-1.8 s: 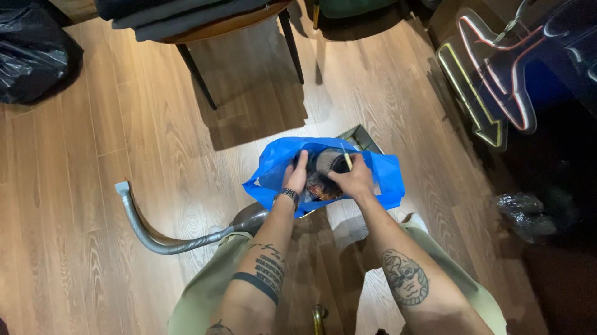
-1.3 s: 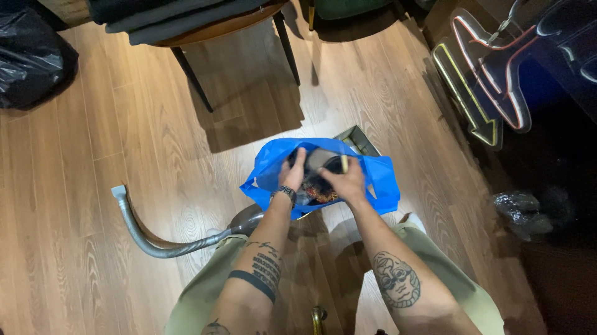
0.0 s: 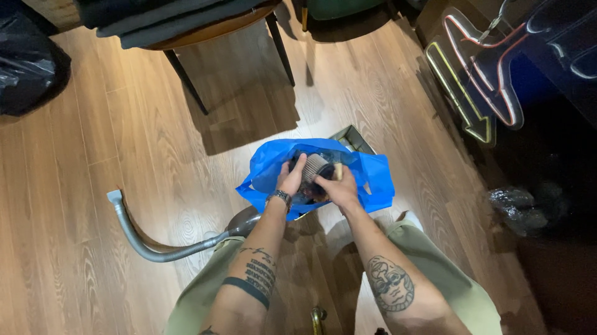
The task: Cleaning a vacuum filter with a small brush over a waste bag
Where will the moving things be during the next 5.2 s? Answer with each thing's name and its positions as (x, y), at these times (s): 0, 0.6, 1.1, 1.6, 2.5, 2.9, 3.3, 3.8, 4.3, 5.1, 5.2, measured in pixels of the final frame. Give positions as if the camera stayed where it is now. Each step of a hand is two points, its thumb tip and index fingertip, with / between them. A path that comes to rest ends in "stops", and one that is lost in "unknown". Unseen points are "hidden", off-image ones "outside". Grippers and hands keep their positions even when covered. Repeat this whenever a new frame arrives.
pleated cylindrical vacuum filter: (317, 168) (326, 164) (319, 168) (319, 158) (314, 159) (311, 165) (313, 166) (313, 162) (308, 166) (318, 156) (318, 156)
round black filter cap: (294, 167) (283, 165) (294, 169) (281, 164) (296, 159) (290, 167) (293, 166) (294, 164) (287, 166) (299, 158) (298, 157)
wooden-handled metal pick: (340, 171) (349, 170) (343, 169) (348, 163) (347, 157) (343, 161) (343, 160) (348, 158) (342, 161) (354, 157) (354, 156)
left hand: (306, 155)/(292, 161) (293, 147)/(280, 158) (292, 145)/(299, 163) (257, 146)/(285, 154) (292, 140)/(299, 149) (287, 134)/(295, 160) (296, 135)/(297, 153) (296, 133)/(297, 158) (286, 132)/(294, 164) (309, 126)/(300, 149) (310, 124)/(302, 148)
right hand: (311, 179)/(330, 168) (322, 176)/(344, 164) (319, 181)/(336, 164) (326, 166)/(337, 162) (324, 181)/(327, 140) (326, 187)/(323, 146) (325, 186)/(323, 146) (324, 183)/(326, 143) (319, 186)/(319, 142) (327, 178)/(335, 137) (329, 177)/(336, 139)

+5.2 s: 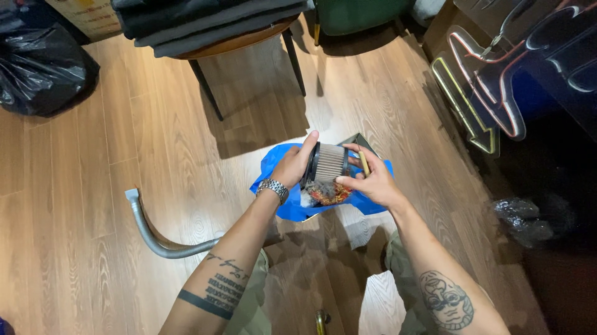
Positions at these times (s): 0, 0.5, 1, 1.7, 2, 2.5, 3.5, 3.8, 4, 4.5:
pleated cylindrical vacuum filter: (329, 163) (331, 163) (324, 163) (323, 169) (342, 157) (339, 159) (327, 168) (319, 170) (316, 173) (314, 174)
round black filter cap: (311, 164) (311, 157) (306, 160) (306, 167) (324, 152) (321, 153) (307, 171) (300, 178) (299, 181) (298, 183)
left hand: (322, 132)/(313, 156) (326, 138)/(317, 153) (321, 130)/(317, 153) (306, 139)/(306, 168) (317, 156)/(317, 166) (322, 158)/(317, 166) (309, 166)/(307, 180) (314, 175)/(307, 186) (315, 176)/(307, 185) (302, 172)/(301, 184)
right hand: (340, 184)/(347, 148) (338, 185)/(346, 148) (331, 187)/(341, 145) (335, 191)/(339, 149) (354, 163)/(355, 156) (347, 162)/(352, 154) (355, 152)/(348, 158) (377, 151)/(362, 162) (384, 152)/(369, 159) (360, 159)/(357, 157)

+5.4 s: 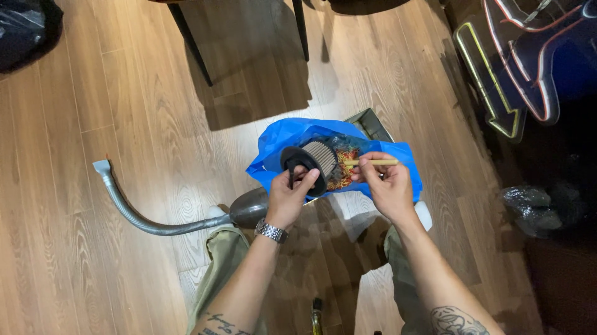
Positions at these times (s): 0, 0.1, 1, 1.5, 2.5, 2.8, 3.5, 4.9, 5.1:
wooden-handled metal pick: (371, 162) (371, 162) (373, 168) (372, 174) (373, 171) (377, 167) (366, 172) (392, 161) (393, 161)
small black brush: (292, 177) (292, 177) (295, 176) (292, 175) hidden hidden hidden (299, 195) (301, 197)
left hand: (316, 174)/(311, 171) (316, 175)/(310, 174) (321, 172)/(315, 174) (316, 172)/(309, 174) (306, 167)/(302, 175) (302, 161)/(301, 178) (311, 168)/(307, 176) (290, 154)/(303, 170) (290, 155)/(303, 169)
right hand: (362, 160)/(361, 158) (364, 161)/(361, 158) (366, 166)/(362, 165) (361, 173)/(357, 168) (364, 168)/(360, 163) (370, 163)/(367, 163) (354, 171)/(351, 167) (392, 155)/(385, 157) (393, 155)/(385, 156)

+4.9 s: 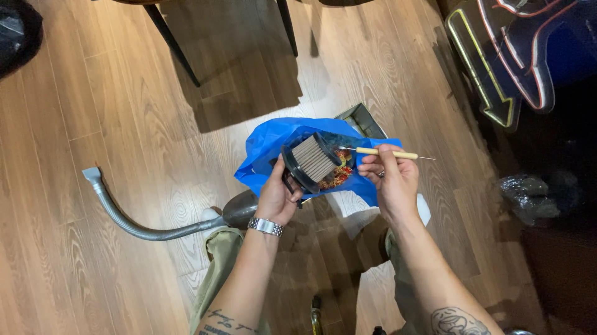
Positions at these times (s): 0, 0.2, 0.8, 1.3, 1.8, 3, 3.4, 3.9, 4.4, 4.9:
pleated cylindrical vacuum filter: (314, 158) (315, 157) (305, 156) (309, 158) (313, 148) (320, 155) (306, 146) (304, 145) (300, 151) (301, 155)
wooden-handled metal pick: (386, 153) (387, 153) (386, 155) (382, 162) (388, 157) (386, 155) (352, 177) (331, 191) (370, 162) (334, 183)
small black brush: (292, 192) (294, 194) (297, 202) (299, 202) hidden (298, 177) (302, 177) (305, 179) (340, 158) (315, 167)
left hand: (280, 150)/(294, 165) (280, 150)/(294, 165) (282, 161)/(292, 169) (284, 159)/(295, 167) (296, 160)/(298, 169) (318, 184)/(314, 173) (292, 167)/(300, 164) (284, 165)/(294, 163) (281, 146)/(287, 163) (290, 155)/(293, 170)
right hand: (385, 146)/(379, 148) (387, 146)/(378, 147) (384, 148)/(376, 150) (379, 156)/(375, 156) (384, 151)/(381, 151) (381, 148)/(378, 149) (345, 183)/(336, 178) (316, 204)/(316, 183) (349, 154)/(342, 156) (325, 178)/(319, 168)

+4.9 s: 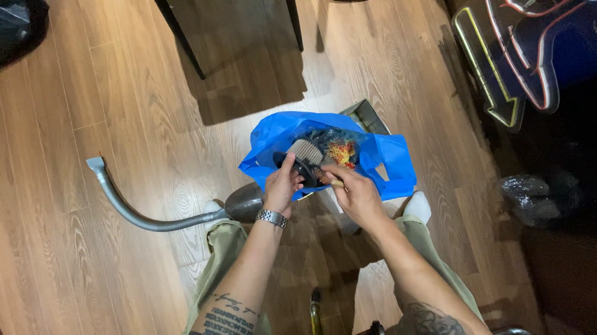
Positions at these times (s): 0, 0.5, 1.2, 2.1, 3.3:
wooden-handled metal pick: (338, 183) (340, 177) (330, 187) (348, 176) (329, 181)

